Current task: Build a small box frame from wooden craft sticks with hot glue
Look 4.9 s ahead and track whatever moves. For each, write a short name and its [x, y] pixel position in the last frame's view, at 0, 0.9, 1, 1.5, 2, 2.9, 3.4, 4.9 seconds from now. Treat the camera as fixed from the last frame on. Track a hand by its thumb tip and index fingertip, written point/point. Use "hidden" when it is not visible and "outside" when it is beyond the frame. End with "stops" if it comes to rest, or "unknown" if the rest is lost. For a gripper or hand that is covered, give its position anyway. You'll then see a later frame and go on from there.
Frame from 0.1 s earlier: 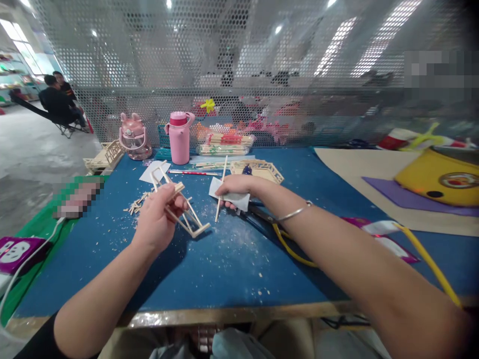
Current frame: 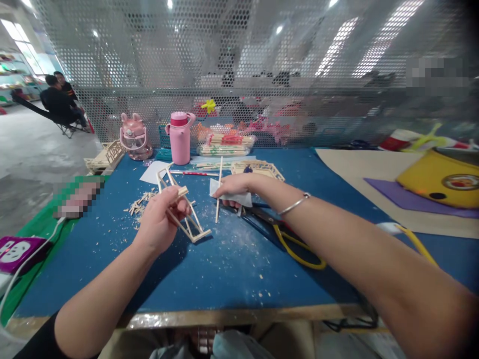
wooden stick box frame: [183, 204] [194, 199] [182, 191] [190, 198] [175, 190] [176, 195] [177, 197] [180, 198]
folded white sandpaper piece: [230, 192] [217, 202] [213, 212] [215, 204] [210, 211] [212, 210] [211, 212] [214, 213]
left hand: [178, 186]/[180, 201] [208, 217]/[208, 222] [202, 212]/[204, 220] [211, 220]/[208, 222] [203, 211]/[202, 217] [204, 215]/[202, 220] [206, 218]/[205, 225] [207, 220]/[206, 228]
right hand: [210, 201]/[219, 198] [222, 219]/[208, 205] [216, 224]/[206, 198] [217, 221]/[204, 193] [217, 221]/[199, 198] [217, 225]/[202, 200] [218, 224]/[199, 201] [221, 228]/[200, 203]

